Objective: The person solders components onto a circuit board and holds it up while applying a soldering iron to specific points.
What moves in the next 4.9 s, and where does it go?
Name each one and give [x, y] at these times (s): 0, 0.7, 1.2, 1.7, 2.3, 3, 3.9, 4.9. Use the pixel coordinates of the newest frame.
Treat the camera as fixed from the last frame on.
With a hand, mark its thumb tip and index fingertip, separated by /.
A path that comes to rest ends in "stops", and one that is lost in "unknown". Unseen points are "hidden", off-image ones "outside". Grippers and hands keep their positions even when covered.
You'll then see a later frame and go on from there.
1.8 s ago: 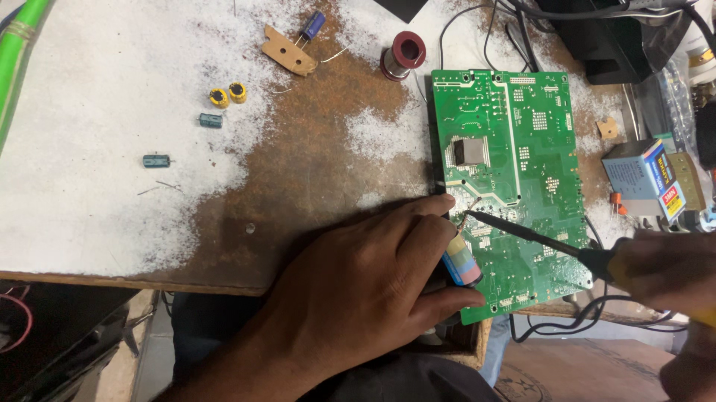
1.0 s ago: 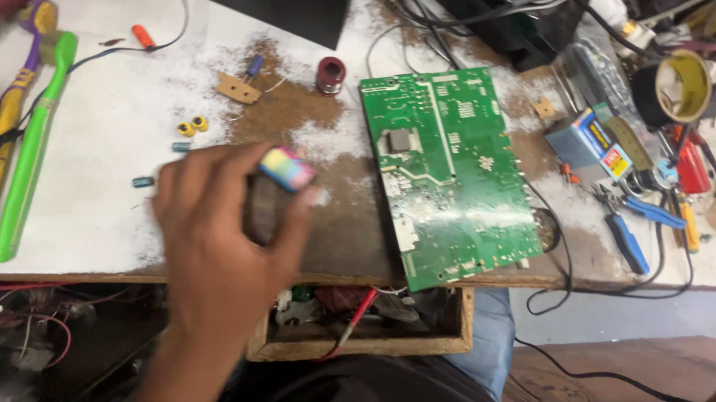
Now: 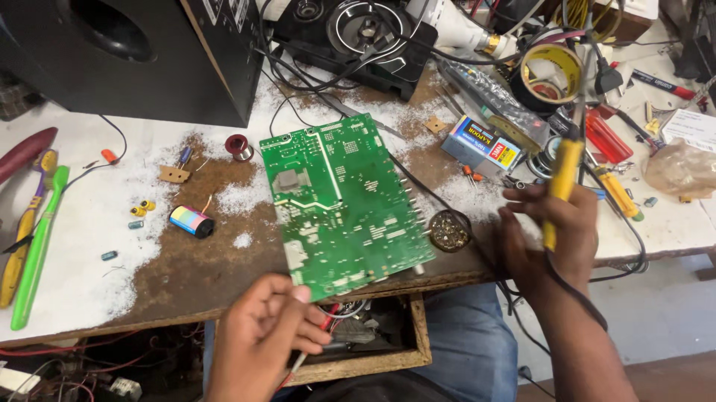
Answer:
green circuit board: [345, 208] [301, 199] [333, 233] [344, 229] [344, 229] [337, 234] stops
yellow soldering iron: [565, 173] [500, 124] [565, 171] [478, 312] [494, 271] [461, 211] [456, 218] [455, 216]
small orange capacitor: [477, 176] [492, 174] [504, 173] hidden hidden [328, 308] [332, 307] [347, 311]
left hand: [303, 292]/[308, 295] [216, 323]/[198, 301] [286, 363]/[288, 338] outside/[387, 397] [340, 347]/[348, 328] [328, 303]/[328, 290] [337, 298]/[339, 284] [356, 306]/[354, 287]
right hand: [505, 211]/[539, 205] [461, 178]/[482, 159] [493, 188]/[529, 179] [496, 384]/[460, 354] [437, 337]/[485, 320] [410, 276]/[451, 252] stops

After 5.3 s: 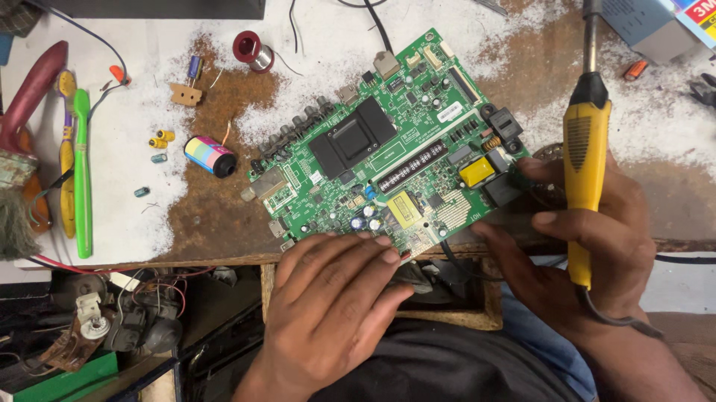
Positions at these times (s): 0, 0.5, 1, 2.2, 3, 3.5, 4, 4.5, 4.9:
green circuit board: [387, 160] [392, 174] [335, 254] [197, 183] [216, 190] [224, 189] stops
yellow soldering iron: [585, 136] [633, 167] [678, 113] [349, 112] [407, 231] [401, 251] [398, 249] [412, 290] [400, 314]
small orange capacitor: [352, 280] [283, 311] [193, 352] [31, 308] [22, 282] [25, 289] [26, 290] [27, 293] [32, 290]
left hand: [407, 289]/[389, 255] [388, 294]/[376, 263] outside/[159, 348] [93, 363]/[17, 299] [58, 345]/[36, 264] [66, 352]/[41, 270] [71, 353]/[36, 272] [72, 356]/[38, 274] [77, 355]/[40, 269]
right hand: [481, 228]/[551, 209] [517, 249]/[595, 238] [668, 193]/[689, 117] [376, 127]/[373, 103] [440, 263]/[445, 235] [419, 286]/[436, 255] [422, 284]/[436, 258] [425, 315]/[443, 320] [420, 376]/[430, 392]

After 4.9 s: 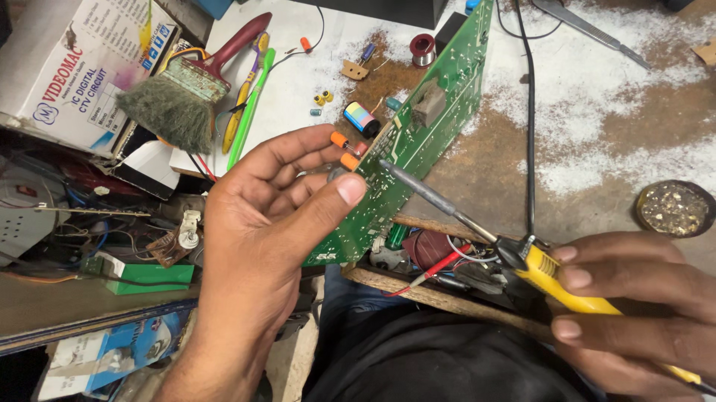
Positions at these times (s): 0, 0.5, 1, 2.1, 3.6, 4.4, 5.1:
green circuit board: [408, 145] [407, 145] [432, 137] [470, 230] [456, 254] [426, 339] [485, 348]
yellow soldering iron: [543, 268] [540, 267] [710, 220] [661, 227] outside outside [672, 341]
small orange capacitor: [339, 140] [341, 139] [356, 152] hidden [427, 217] [467, 248] [499, 273]
left hand: [352, 187]/[334, 133] [352, 186]/[337, 132] [377, 211]/[353, 145] [443, 305]/[442, 296] [398, 327]/[373, 281] [398, 262]/[420, 252] [484, 304]/[494, 271]
right hand: [538, 331]/[567, 326] [536, 329]/[565, 325] [656, 288]/[676, 257] [535, 286]/[628, 264] [571, 190]/outside [682, 321]/outside [704, 370]/[683, 341]

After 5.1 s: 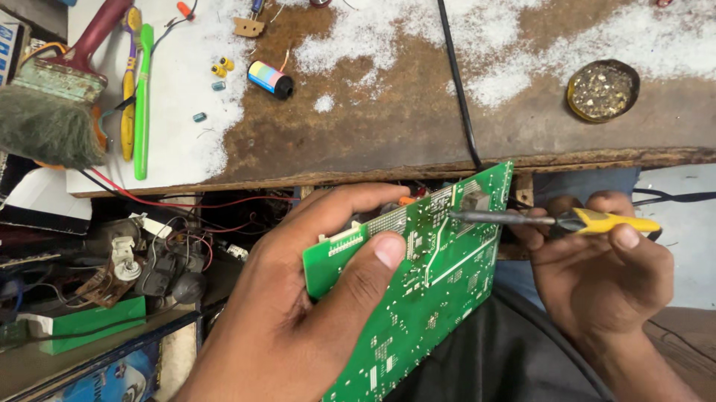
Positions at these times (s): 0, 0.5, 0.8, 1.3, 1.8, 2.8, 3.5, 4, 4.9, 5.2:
green circuit board: [412, 285] [410, 285] [407, 285] [406, 285] [409, 288] [406, 291] [380, 312] outside outside outside
yellow soldering iron: [593, 222] [645, 138] [607, 118] [607, 116] [612, 115] [614, 116] [613, 130] [560, 151] outside outside
small orange capacitor: [407, 201] [405, 200] [405, 199] [406, 199] [410, 200] [407, 204] [412, 240] [416, 273] outside outside
left hand: [394, 237]/[407, 202] [391, 241]/[398, 202] [388, 240]/[396, 206] [393, 244]/[397, 197] [393, 246]/[401, 202] [395, 248]/[413, 202] [367, 239]/[388, 202] [435, 379]/[468, 271] outside [648, 385]/[691, 378]
right hand: [623, 239]/[601, 219] [681, 158]/[667, 121] [665, 122]/[662, 79] [661, 118]/[653, 74] [665, 120]/[656, 75] [668, 114]/[658, 73] [631, 215]/[617, 178] [511, 313]/[617, 224] outside outside

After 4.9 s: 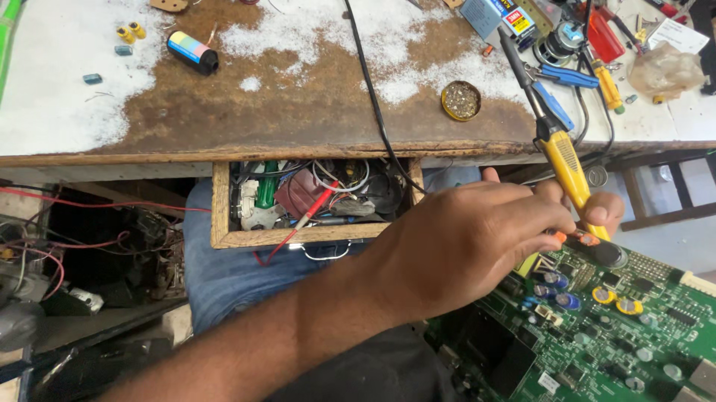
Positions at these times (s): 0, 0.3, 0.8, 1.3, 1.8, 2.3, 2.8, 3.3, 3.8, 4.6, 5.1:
green circuit board: [582, 329] [577, 322] [576, 325] [573, 325] [598, 316] [524, 297] [365, 245] [384, 206] [387, 201] stops
yellow soldering iron: [562, 156] [562, 150] [563, 149] [557, 151] [558, 144] [529, 126] [551, 162] [491, 238] [475, 231] [467, 230] [469, 229]
small orange capacitor: [558, 237] [557, 232] [554, 224] [550, 226] [529, 221] [474, 203] [423, 177] [378, 153] [381, 152] [384, 157] [384, 157]
left hand: [557, 253]/[564, 230] [547, 223]/[564, 207] [549, 230]/[548, 217] [552, 230]/[548, 205] [529, 243]/[524, 218] [471, 229]/[475, 188] [320, 178]/[351, 169] [354, 167]/[349, 173] [372, 163]/[354, 179] [384, 162]/[354, 181] [390, 160]/[350, 180]
right hand: [607, 209]/[564, 182] [597, 208]/[562, 185] [596, 200]/[566, 185] [592, 207]/[568, 200] [587, 207]/[571, 207] [532, 208]/[540, 177] [564, 202]/[585, 169] [517, 254]/[501, 241] [504, 241]/[486, 232] [494, 237]/[476, 230] [495, 232]/[477, 228]

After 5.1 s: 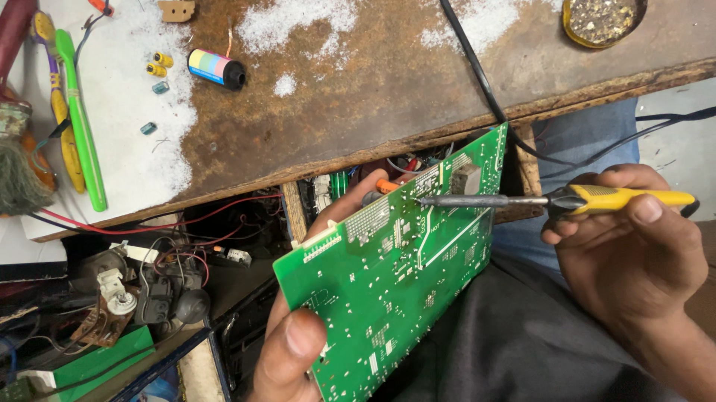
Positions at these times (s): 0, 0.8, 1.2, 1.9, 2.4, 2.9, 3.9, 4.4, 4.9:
green circuit board: [396, 264] [389, 261] [382, 275] [384, 274] [387, 275] [386, 274] [439, 382] outside outside
yellow soldering iron: [595, 200] [621, 122] [605, 122] [643, 150] [690, 313] [683, 313] outside outside hidden
small orange capacitor: [387, 185] [381, 180] [372, 195] [372, 196] [376, 196] [375, 197] [371, 298] [382, 350] hidden
left hand: [308, 308]/[374, 186] [293, 312]/[369, 183] [278, 340]/[368, 194] [279, 334]/[364, 194] [281, 346]/[365, 197] [271, 358]/[358, 201] [357, 329]/[375, 287] [387, 366]/[386, 344] [405, 369]/[400, 350]
right hand: [648, 207]/[611, 199] [680, 128]/[687, 89] [670, 116]/[667, 89] [687, 142]/[696, 113] [704, 196]/[704, 177] outside outside outside outside

